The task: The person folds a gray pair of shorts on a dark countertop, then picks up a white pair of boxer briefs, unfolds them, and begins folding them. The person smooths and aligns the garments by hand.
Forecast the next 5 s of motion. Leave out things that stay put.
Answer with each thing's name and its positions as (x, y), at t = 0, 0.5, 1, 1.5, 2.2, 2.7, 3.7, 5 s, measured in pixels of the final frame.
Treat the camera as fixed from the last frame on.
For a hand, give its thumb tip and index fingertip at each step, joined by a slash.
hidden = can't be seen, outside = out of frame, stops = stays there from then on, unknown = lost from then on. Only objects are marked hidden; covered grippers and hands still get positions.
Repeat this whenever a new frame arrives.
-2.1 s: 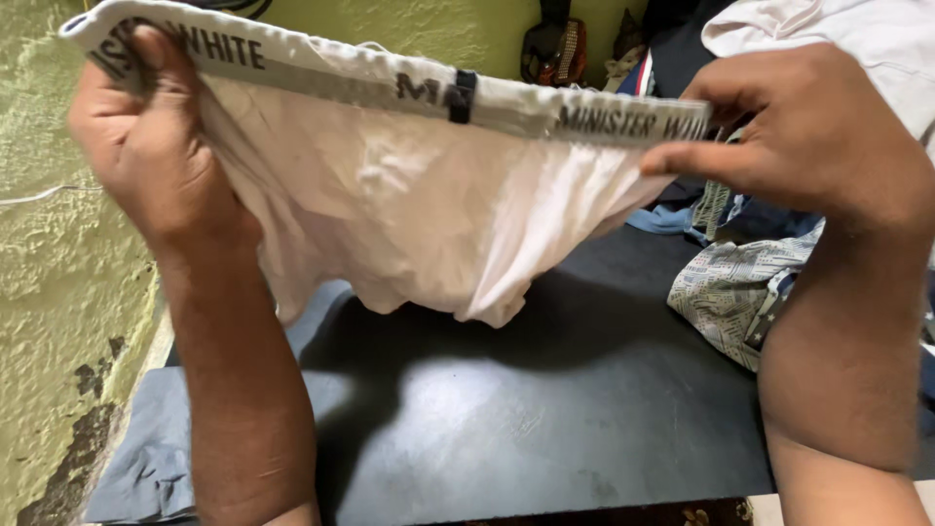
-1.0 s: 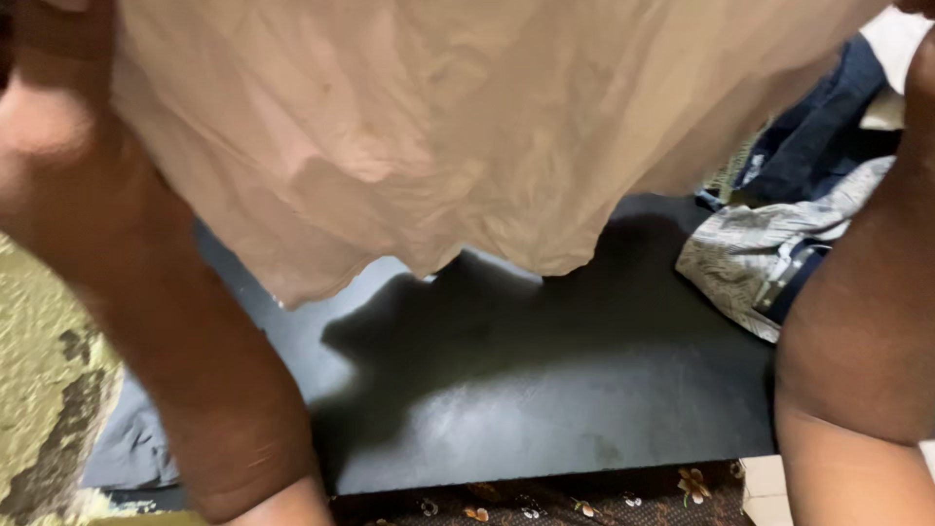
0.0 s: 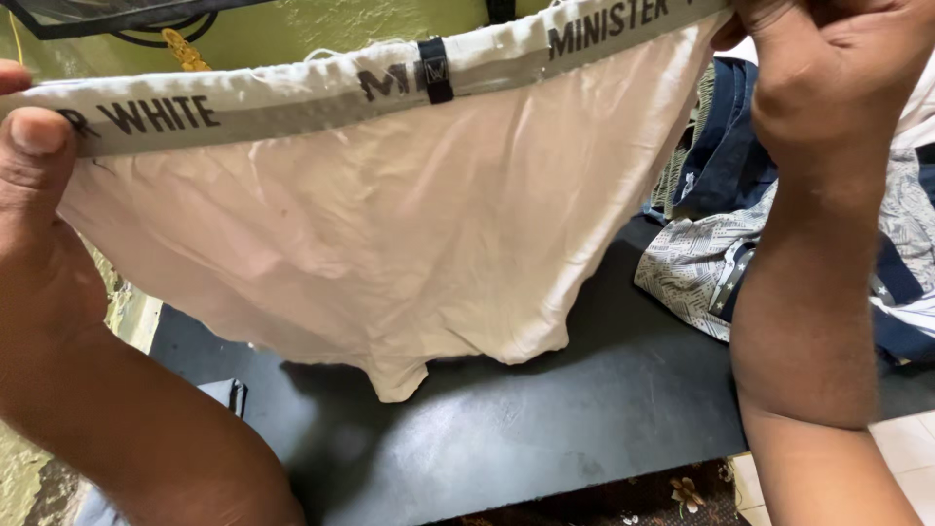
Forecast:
white boxer briefs with gray waistband: (409, 219) (402, 226) (422, 248) (428, 203) (434, 281) (451, 232) (461, 152) (453, 287)
left hand: (65, 134)/(36, 102) (30, 198)/outside (32, 170)/(48, 167) outside/(8, 174) outside (77, 226)/(76, 214) (74, 197)/(49, 170) (336, 291)/(324, 197)
right hand: outside/(765, 2) outside/(779, 2) outside/(736, 1) (839, 9)/(795, 14) (827, 3)/(788, 11) (804, 11)/(775, 20) (807, 6)/(786, 5) (734, 241)/(692, 217)

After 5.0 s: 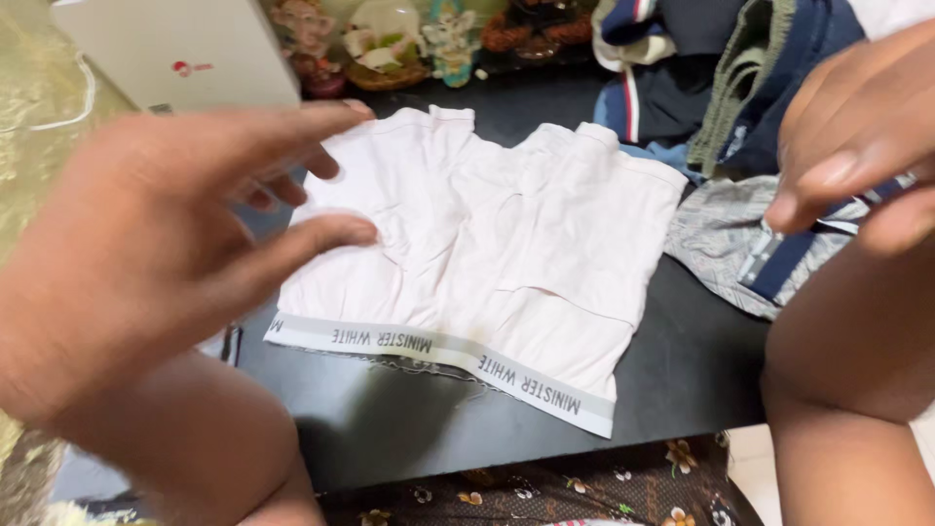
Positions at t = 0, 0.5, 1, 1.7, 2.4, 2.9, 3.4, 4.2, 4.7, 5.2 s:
white boxer briefs with gray waistband: (475, 256) (475, 256) (475, 256) (460, 241) (476, 244) (496, 256) (495, 263) (504, 250) (495, 249) (497, 241)
gray patterned underwear with navy waistband: (752, 241) (907, 206) outside (809, 230) stops
left hand: (360, 242)/(349, 120) (558, 324)/(563, 241) (581, 354)/(596, 280) (641, 375)/(621, 277) (626, 502)/(659, 375) (597, 367)/(599, 344) (426, 379)/(440, 345) (428, 346)/(428, 331) (433, 374)/(431, 356) (431, 334)/(428, 324)
right hand: (868, 222)/(822, 185) (748, 290)/(800, 176) outside (677, 251)/(662, 212) (638, 267)/(628, 235) (632, 282)/(636, 257) (541, 349)/(544, 321) (484, 382)/(480, 358) (465, 408)/(476, 352) (476, 334)/(487, 346)

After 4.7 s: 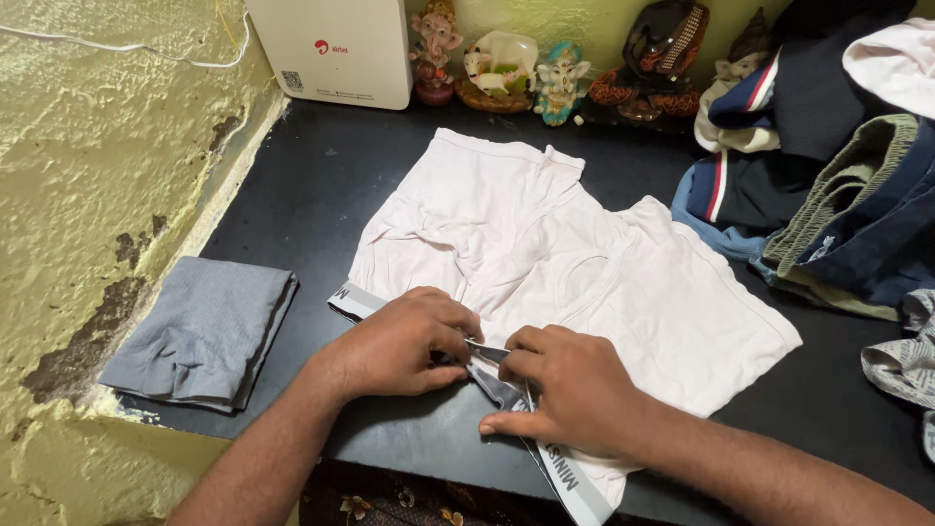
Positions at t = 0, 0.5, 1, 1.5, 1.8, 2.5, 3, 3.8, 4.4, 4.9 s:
white boxer briefs with gray waistband: (555, 285) (558, 278) (554, 286) (552, 279) (553, 276) (569, 284) (562, 291) (562, 295) (570, 289) (581, 282)
left hand: (461, 383)/(465, 366) (471, 346)/(471, 335) (476, 334)/(461, 328) (476, 333)/(461, 327) (476, 336)/(464, 327) (467, 348)/(469, 328) (436, 364)/(451, 367) (335, 292)/(336, 282) (418, 232)/(417, 206) (430, 218)/(427, 217)
right hand: (485, 425)/(508, 376) (512, 359)/(518, 374) (548, 385)/(538, 376) (579, 377)/(569, 370) (588, 387)/(577, 372) (597, 453)/(576, 444) (626, 472)/(568, 437) (639, 494)/(592, 452) (652, 389)/(626, 353) (661, 374)/(636, 367)

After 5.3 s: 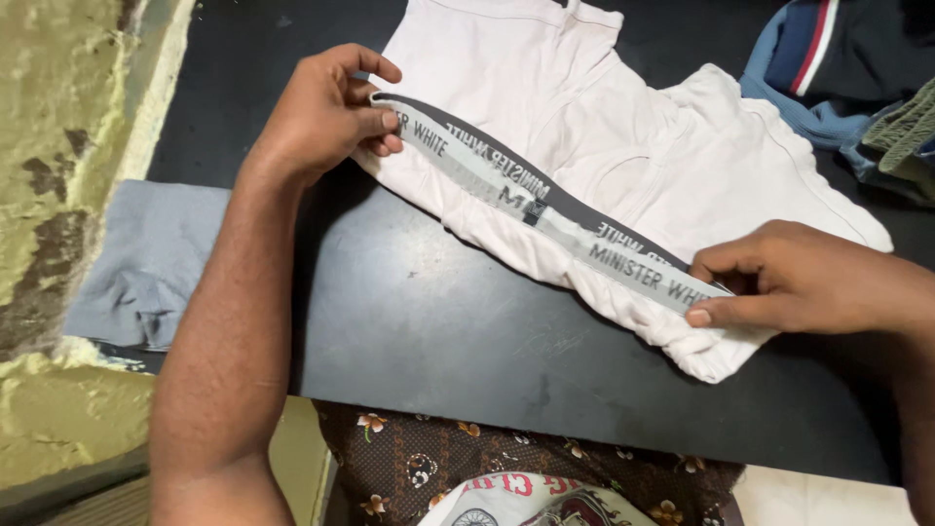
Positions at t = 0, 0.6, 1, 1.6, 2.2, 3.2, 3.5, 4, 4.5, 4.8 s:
white boxer briefs with gray waistband: (614, 175) (616, 172) (608, 173) (595, 169) (588, 216) (579, 221) (588, 209) (588, 219) (551, 206) (862, 331)
left hand: (397, 111)/(397, 80) (392, 119)/(395, 91) (387, 123)/(391, 108) (385, 108)/(386, 111) (366, 194)/(328, 189) (514, 398)/(536, 366) (519, 415)/(543, 369) (537, 405)/(545, 366) (579, 267)/(649, 202) unknown
right hand: (704, 319)/(716, 314) (746, 306)/(762, 294) (755, 308)/(776, 290) (743, 286)/(784, 275) (688, 458)/(717, 420) (621, 483)/(566, 421) (623, 451)/(553, 428) (612, 457)/(595, 454) (731, 268)/(714, 224) unknown

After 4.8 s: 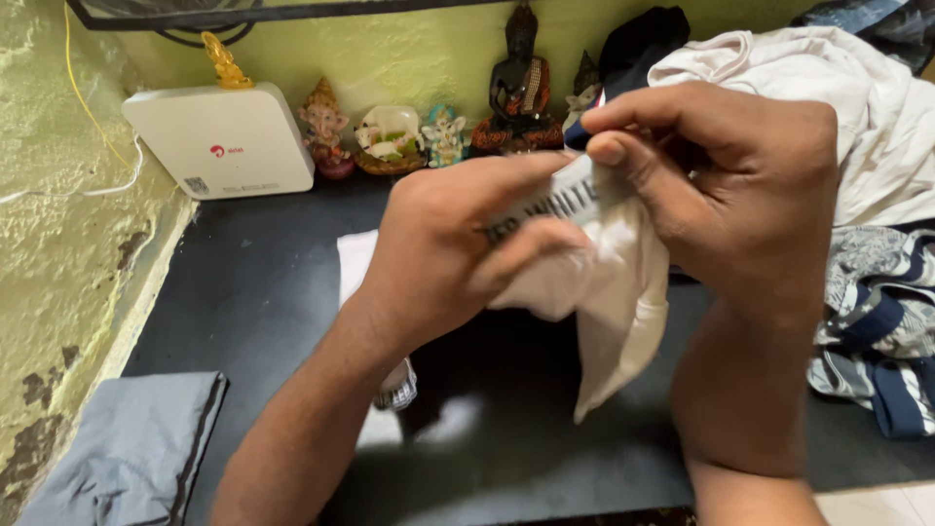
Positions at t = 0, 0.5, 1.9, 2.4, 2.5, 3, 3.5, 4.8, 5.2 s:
white boxer briefs with gray waistband: (548, 285) (556, 294) (527, 317) (476, 261) (441, 239) (399, 221) (391, 223) stops
left hand: (567, 244)/(559, 158) (577, 210)/(557, 163) (528, 149)/(532, 153) (384, 71)/(384, 89) (308, 65)/(317, 79) (125, 54)/(149, 74) (77, 70)/(141, 72) (100, 68)/(141, 65) (101, 56)/(140, 89)
right hand: (603, 135)/(614, 110) (602, 142)/(613, 119) (550, 203)/(550, 84) (552, 247)/(499, 182) (559, 239)/(504, 189) (597, 129)/(607, 125) (641, 153)/(639, 124) (636, 144)/(635, 120) (678, 106)/(670, 90)

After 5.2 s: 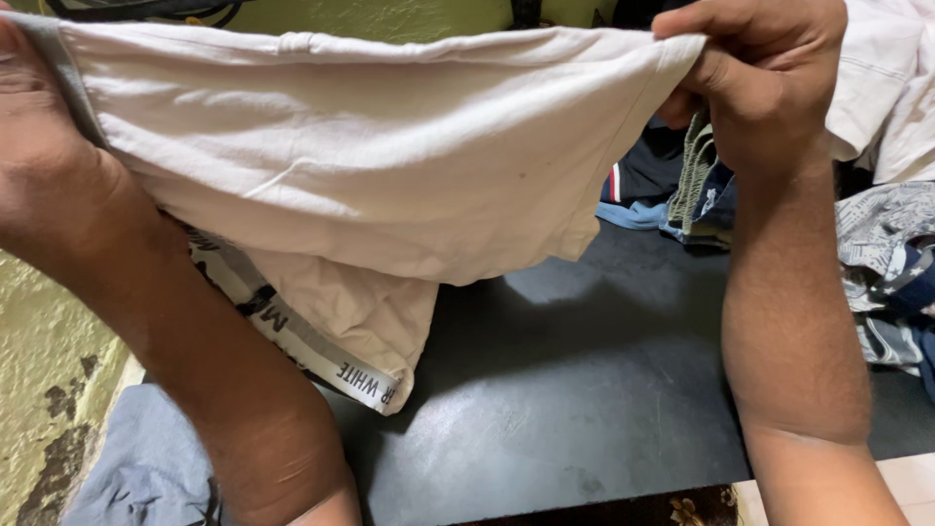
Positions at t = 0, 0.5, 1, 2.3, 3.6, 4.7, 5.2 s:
white boxer briefs with gray waistband: (373, 205) (372, 203) (380, 193) (458, 191) (444, 192) (457, 198) (470, 197)
left hand: (27, 42)/(82, 78) outside/(23, 133) outside/(53, 80) (368, 117)/(303, 38) (277, 42)/(254, 66) (320, 113)/(287, 109) (332, 111)/(314, 90)
right hand: (682, 51)/(672, 33) (717, 34)/(676, 30) (670, 55)/(679, 12) outside/(733, 4) (634, 58)/(650, 34) (717, 10)/(697, 15) (704, 20)/(700, 14)

